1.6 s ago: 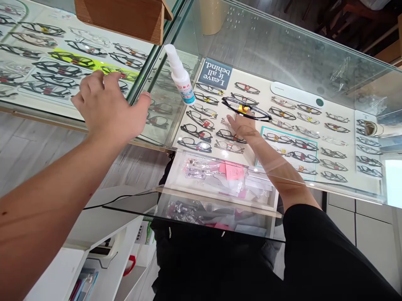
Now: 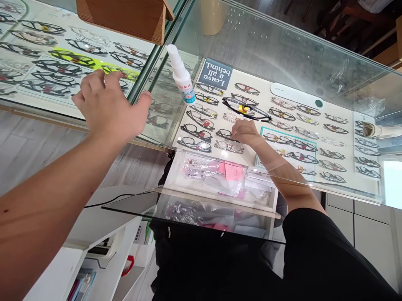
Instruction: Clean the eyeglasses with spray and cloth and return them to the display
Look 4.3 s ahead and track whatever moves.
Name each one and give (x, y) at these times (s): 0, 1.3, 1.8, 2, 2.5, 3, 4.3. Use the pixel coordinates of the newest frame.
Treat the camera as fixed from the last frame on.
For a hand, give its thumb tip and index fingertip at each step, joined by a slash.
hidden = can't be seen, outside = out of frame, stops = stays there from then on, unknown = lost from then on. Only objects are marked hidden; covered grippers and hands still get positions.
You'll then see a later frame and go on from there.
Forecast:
black glasses with yellow tag: (247, 110) (247, 110) (247, 110) (247, 110) (247, 104) (238, 133) (230, 159)
left hand: (146, 97)/(121, 74) (147, 96)/(122, 73) (148, 93)/(122, 73) (148, 92)/(122, 74) (150, 90)/(123, 74) stops
right hand: (231, 136)/(234, 137) (232, 145)/(233, 143) (203, 173)/(212, 175) (179, 215)/(203, 215) (245, 117)/(249, 115) (234, 168)/(231, 150) (236, 176)/(230, 171)

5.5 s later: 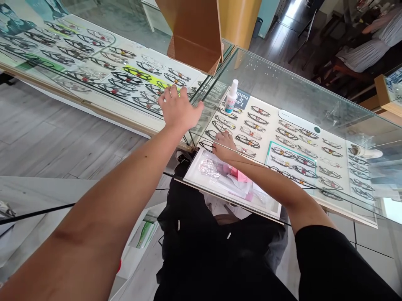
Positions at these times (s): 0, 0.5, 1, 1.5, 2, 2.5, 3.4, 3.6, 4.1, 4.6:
black round glasses with red tag: (217, 138) (232, 177) (272, 146) (278, 151) stops
thick black glasses with red tag: (222, 128) (222, 128) (222, 128) (222, 128) (217, 137) (232, 135) (274, 130) (272, 132) stops
beige cleaning cloth: (366, 152) (366, 152) (366, 152) (366, 152) (366, 152) (366, 152) (366, 152) (366, 152) (366, 148) (310, 137)
right hand: (213, 147)/(215, 147) (243, 177)/(243, 177) (279, 148)/(278, 148) (224, 173)/(224, 169) (215, 142)/(218, 141) unknown

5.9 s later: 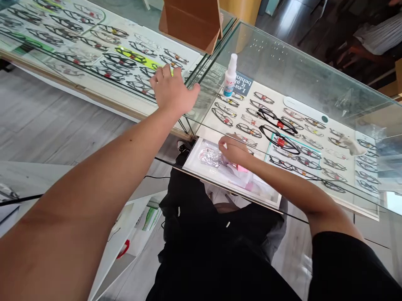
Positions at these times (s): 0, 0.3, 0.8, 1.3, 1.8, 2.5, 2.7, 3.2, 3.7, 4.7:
thin dark glasses with red tag: (222, 117) (222, 116) (223, 133) (244, 150) (275, 102) (280, 103) stops
thin metal glasses with yellow tag: (225, 109) (225, 109) (225, 109) (225, 109) (225, 109) (225, 109) (225, 109) (225, 109) (226, 110) (222, 157)
left hand: (197, 85)/(181, 72) (198, 87)/(181, 71) (199, 86)/(182, 72) (197, 85)/(181, 72) (200, 84)/(181, 71) (205, 81)/(185, 74) (203, 82)/(183, 72) (202, 83)/(182, 72) (203, 84)/(190, 81) (198, 83)/(179, 74)
right hand: (221, 144)/(219, 147) (219, 127)/(220, 123) (213, 137)/(215, 131) (253, 163)/(245, 158) (281, 113)/(279, 107) (275, 123)/(268, 112) (280, 111)/(274, 111) (263, 121)/(255, 122) (220, 123)/(222, 123) (227, 168)/(226, 160)

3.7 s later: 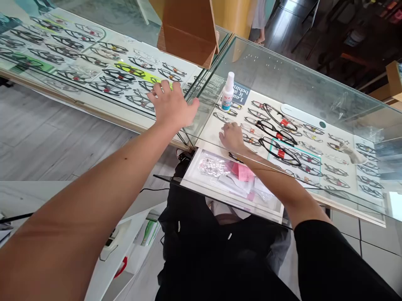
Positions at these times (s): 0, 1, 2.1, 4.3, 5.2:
thin metal glasses with yellow tag: (225, 120) (222, 169) (298, 131) (277, 107) (277, 107)
dark slim glasses with yellow tag: (229, 111) (229, 111) (229, 111) hidden (258, 183)
left hand: (202, 99)/(189, 95) (197, 97)/(178, 89) (202, 95)/(178, 87) unknown
right hand: (220, 134)/(221, 133) (229, 184)/(227, 174) (304, 144)/(303, 130) (297, 175)/(315, 147) (293, 172)/(308, 146)

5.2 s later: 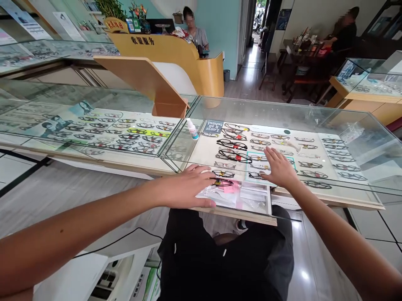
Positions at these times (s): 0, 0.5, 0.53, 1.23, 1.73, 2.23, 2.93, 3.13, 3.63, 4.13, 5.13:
dark slim glasses with yellow tag: (220, 181) (242, 117) (242, 117) (240, 122) stops
dark wire glasses with yellow tag: (210, 135) (210, 135) (210, 135) (210, 135) (210, 135) (210, 135) (209, 134) (209, 134) (209, 134) (222, 166) (245, 109)
left hand: (212, 204)/(219, 185) (245, 134)/(241, 120) (246, 133)/(242, 120) (248, 131)/(239, 128) (244, 181)/(231, 179) (222, 166)/(220, 166) (209, 142)/(210, 136) (209, 141)/(210, 135) (214, 144)/(213, 136) (221, 190)/(225, 174) (248, 118)/(243, 114)

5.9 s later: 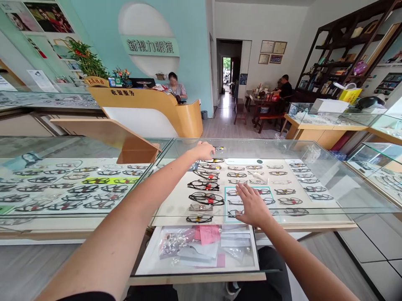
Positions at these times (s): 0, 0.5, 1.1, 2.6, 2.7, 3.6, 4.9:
thin dark glasses with red tag: (206, 175) (206, 175) (206, 175) hidden hidden hidden (216, 160)
left hand: (211, 158)/(213, 156) (210, 167)/(210, 166) (214, 162)/(213, 161) unknown

